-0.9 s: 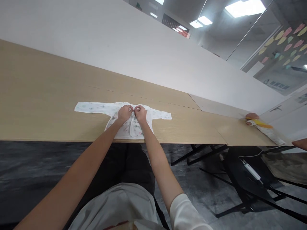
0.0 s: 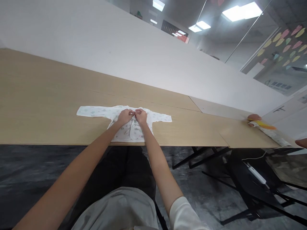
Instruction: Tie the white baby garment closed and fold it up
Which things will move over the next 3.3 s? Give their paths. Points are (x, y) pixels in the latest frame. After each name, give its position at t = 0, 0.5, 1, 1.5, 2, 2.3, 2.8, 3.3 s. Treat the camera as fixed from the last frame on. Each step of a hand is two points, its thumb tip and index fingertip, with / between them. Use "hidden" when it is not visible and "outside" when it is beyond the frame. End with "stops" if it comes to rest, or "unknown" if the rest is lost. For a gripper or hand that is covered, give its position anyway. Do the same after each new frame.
left hand: (133, 114)/(134, 113) (134, 118)/(133, 117) (132, 117)/(133, 118) (132, 117)/(134, 117) (133, 118)/(135, 118) (130, 122)/(132, 124) stops
right hand: (136, 113)/(135, 111) (138, 113)/(136, 111) (136, 119)/(133, 116) (136, 117)/(136, 113) (139, 116)/(138, 113) (137, 122)/(135, 119) (135, 126)/(133, 124) (135, 124)/(134, 120)

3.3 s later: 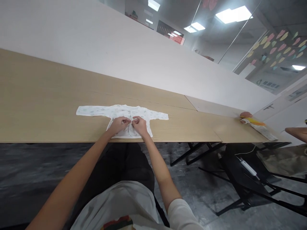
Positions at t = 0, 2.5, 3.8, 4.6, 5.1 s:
left hand: (129, 122)/(131, 123) (128, 123)/(130, 122) (131, 112)/(132, 111) stops
right hand: (133, 123)/(132, 119) (158, 227)/(148, 200) (135, 111)/(133, 109) (136, 111)/(133, 109) (134, 111)/(133, 109)

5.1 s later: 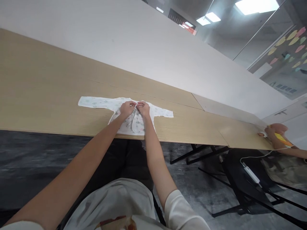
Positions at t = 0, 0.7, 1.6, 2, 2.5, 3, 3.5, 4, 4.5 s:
left hand: (134, 105)/(136, 104) (134, 105)/(135, 105) (132, 106)/(134, 105) (132, 111)/(133, 111) (137, 111)/(137, 111) (135, 110)/(137, 110) (133, 111)/(136, 109) stops

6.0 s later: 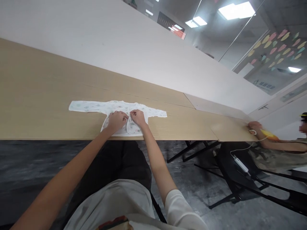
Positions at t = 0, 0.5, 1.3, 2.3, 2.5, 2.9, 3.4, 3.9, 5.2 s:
left hand: (124, 119)/(128, 119) (129, 121)/(130, 122) (129, 121)/(128, 118) (128, 120)/(128, 116) (127, 121)/(127, 116) (126, 121)/(127, 117) (125, 121)/(129, 119) (127, 116)/(130, 115) (111, 107)/(108, 105)
right hand: (132, 114)/(128, 115) (130, 120)/(129, 118) (132, 120)/(129, 116) (131, 122)/(129, 117) (131, 122)/(129, 119) (131, 122)/(130, 120) (130, 121)/(128, 121) (127, 129)/(125, 126) (144, 114)/(145, 111)

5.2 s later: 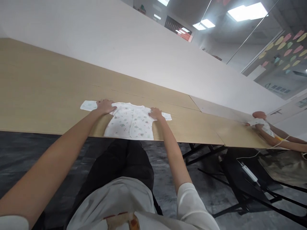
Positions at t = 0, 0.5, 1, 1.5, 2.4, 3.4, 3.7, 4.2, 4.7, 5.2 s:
white patterned baby garment: (131, 121) (133, 121) (133, 89) (134, 118) stops
left hand: (118, 107)/(115, 104) (115, 108)/(111, 103) (109, 79)/(100, 80) (92, 118)/(97, 118) (88, 114)/(87, 110) (87, 112)/(87, 111) (87, 112)/(87, 111) (87, 112)/(87, 111) (88, 112)/(85, 110) (121, 106)/(120, 100)
right hand: (149, 114)/(150, 112) (153, 114)/(153, 113) (163, 94)/(164, 94) (163, 124)/(161, 124) (178, 123)/(177, 121) (142, 117)/(140, 116) (135, 120)/(132, 117) (131, 122)/(128, 119) (126, 123)/(127, 124) (133, 106)/(127, 111)

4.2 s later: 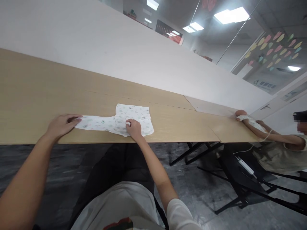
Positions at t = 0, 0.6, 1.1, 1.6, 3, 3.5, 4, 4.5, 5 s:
left hand: (81, 118)/(81, 118) (83, 119)/(79, 117) (116, 110)/(116, 104) (117, 121)/(120, 119) (121, 127)/(122, 121) (117, 130)/(119, 127) (116, 132)/(118, 133) (114, 120)/(116, 120) (121, 110)/(118, 106)
right hand: (128, 125)/(125, 122) (122, 127)/(124, 128) (129, 110)/(123, 115) unknown

